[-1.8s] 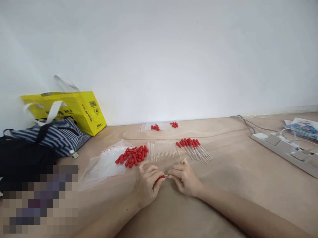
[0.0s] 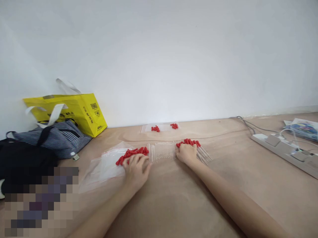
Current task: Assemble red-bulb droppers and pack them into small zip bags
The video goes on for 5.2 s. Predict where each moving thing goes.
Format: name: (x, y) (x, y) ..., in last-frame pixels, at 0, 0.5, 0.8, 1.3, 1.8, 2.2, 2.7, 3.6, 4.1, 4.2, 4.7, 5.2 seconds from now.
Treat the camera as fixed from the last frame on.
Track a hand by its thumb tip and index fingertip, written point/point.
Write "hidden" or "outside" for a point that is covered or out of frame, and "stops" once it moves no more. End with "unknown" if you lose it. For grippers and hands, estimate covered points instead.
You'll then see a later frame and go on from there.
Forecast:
red rubber bulb: hidden hidden hidden (156, 177) (157, 171) (157, 175) (160, 180) (177, 145) stops
clear dropper tube: hidden hidden (173, 168) (172, 172) (168, 170) (168, 175) (170, 179) (183, 151) hidden hidden hidden hidden
left hand: (149, 162)/(149, 159) (150, 150)/(148, 152) (149, 149)/(149, 151) (157, 179)/(160, 174) (157, 172)/(159, 173) (159, 174)/(160, 176) (162, 180)/(164, 183) (156, 172)/(157, 166) (156, 174)/(158, 172) (157, 175)/(158, 172) (147, 163)/(146, 161) (146, 145)/(144, 151)
right hand: (179, 148)/(181, 152) (180, 151)/(181, 153) (179, 168)/(180, 169) (175, 173)/(178, 171) (171, 171)/(172, 173) (171, 175)/(169, 178) (172, 178)/(170, 182) (184, 155)/(182, 154) (184, 149)/(184, 151) (182, 149)/(182, 151) (176, 145)/(178, 148) (174, 149)/(176, 152)

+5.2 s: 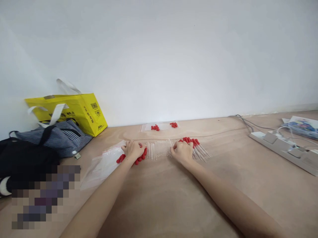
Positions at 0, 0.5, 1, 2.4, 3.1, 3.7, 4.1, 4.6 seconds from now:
red rubber bulb: hidden (154, 173) (155, 172) (157, 174) (157, 175) (159, 173) (171, 147) (177, 142)
clear dropper tube: (171, 146) (170, 172) (170, 174) (168, 174) (168, 175) (169, 172) (178, 153) hidden
left hand: (146, 144)/(143, 149) (157, 173)/(156, 173) (157, 173)/(158, 174) (160, 175)/(160, 176) (162, 175)/(161, 177) (162, 172)/(161, 175) (157, 169)/(158, 159) (156, 172)/(158, 165)
right hand: (173, 147)/(175, 150) (175, 173)/(179, 174) (172, 173)/(175, 172) (170, 174)/(170, 179) (168, 174)/(168, 179) (168, 170)/(167, 175) (180, 155)/(179, 158) (178, 146)/(180, 148)

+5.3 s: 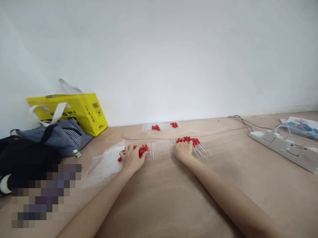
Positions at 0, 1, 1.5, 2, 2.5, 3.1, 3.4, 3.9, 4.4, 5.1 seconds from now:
red rubber bulb: hidden (156, 173) (156, 166) (156, 168) (157, 172) (158, 171) (173, 143) stops
clear dropper tube: hidden (170, 168) (167, 167) (167, 170) (167, 170) (168, 171) (179, 150) hidden hidden hidden
left hand: (145, 152)/(142, 149) (158, 172)/(159, 174) (156, 166)/(157, 168) (157, 168)/(159, 169) (159, 171)/(161, 173) (161, 172)/(161, 174) (154, 166)/(150, 153) (152, 168)/(152, 164) (142, 155)/(139, 153) (143, 155)/(144, 150)
right hand: (178, 146)/(178, 149) (173, 171)/(176, 169) (171, 167)/(171, 169) (170, 170)/(169, 174) (171, 170)/(168, 173) (169, 173)/(166, 176) (180, 149)/(178, 149) (177, 146)/(176, 147) (173, 146)/(175, 148) (178, 159)/(179, 162)

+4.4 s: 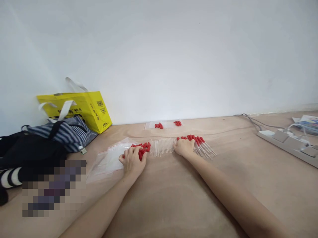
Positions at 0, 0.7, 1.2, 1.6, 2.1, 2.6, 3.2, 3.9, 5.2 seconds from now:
red rubber bulb: hidden (145, 152) (161, 160) (160, 161) (162, 167) (163, 169) (162, 169) (176, 140) (177, 140)
clear dropper tube: hidden (180, 155) (172, 161) (171, 163) (172, 165) (172, 167) (172, 168) hidden (180, 148)
left hand: (145, 153)/(142, 150) (147, 152)/(147, 147) (159, 160)/(163, 158) (162, 162)/(164, 163) (164, 166)/(165, 168) (165, 169)/(166, 172) (165, 169)/(165, 171) (148, 156)/(143, 154) (153, 157)/(153, 157)
right hand: (177, 144)/(179, 147) (182, 158)/(183, 161) (176, 163)/(175, 165) (175, 165)/(172, 166) (178, 164)/(172, 166) (178, 167)/(171, 169) (173, 168)/(170, 169) (178, 145)/(177, 144) (184, 160)/(180, 161)

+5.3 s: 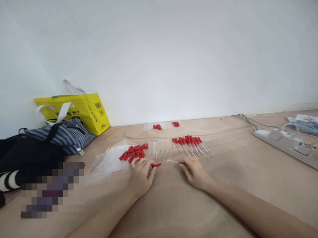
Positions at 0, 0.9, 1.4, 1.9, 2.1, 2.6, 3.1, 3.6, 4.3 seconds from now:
red rubber bulb: (157, 165) (157, 164) (157, 167) (160, 174) (160, 173) (161, 172) (175, 139) (174, 140) hidden
clear dropper tube: (175, 162) (168, 166) (169, 167) (170, 172) (170, 171) (171, 172) (180, 146) hidden hidden
left hand: (154, 167)/(155, 167) (158, 164)/(160, 166) (160, 167)/(162, 169) (164, 173)/(165, 177) (164, 173)/(165, 176) (165, 172)/(164, 174) (146, 157)/(143, 149) (144, 157)/(139, 154) (141, 159)/(139, 156)
right hand: (182, 165)/(179, 166) (172, 169)/(168, 169) (174, 169)/(168, 171) (176, 172)/(171, 175) (175, 172)/(170, 175) (172, 170)/(170, 176) (180, 145)/(180, 148) (174, 144)/(176, 145) (176, 146)/(179, 147)

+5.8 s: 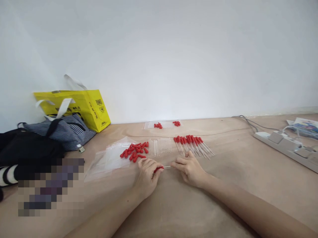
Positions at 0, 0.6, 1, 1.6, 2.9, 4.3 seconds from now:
red rubber bulb: (160, 169) (162, 174) (159, 167) (159, 166) hidden (175, 140)
clear dropper tube: (170, 167) (171, 172) (170, 166) (169, 166) hidden (178, 148)
red rubber bulb: hidden hidden hidden hidden (151, 157) (158, 164)
clear dropper tube: hidden hidden hidden hidden (171, 147) (169, 161)
left hand: (162, 167)/(163, 171) (165, 172)/(165, 176) (164, 169)/(164, 166) (164, 167)/(164, 167) (152, 159)/(154, 158) (160, 165)/(161, 164)
right hand: (181, 168)/(171, 169) (174, 171)/(170, 174) (172, 166)/(169, 169) (171, 166)/(167, 169) (172, 143)/(174, 145) (175, 165)/(167, 162)

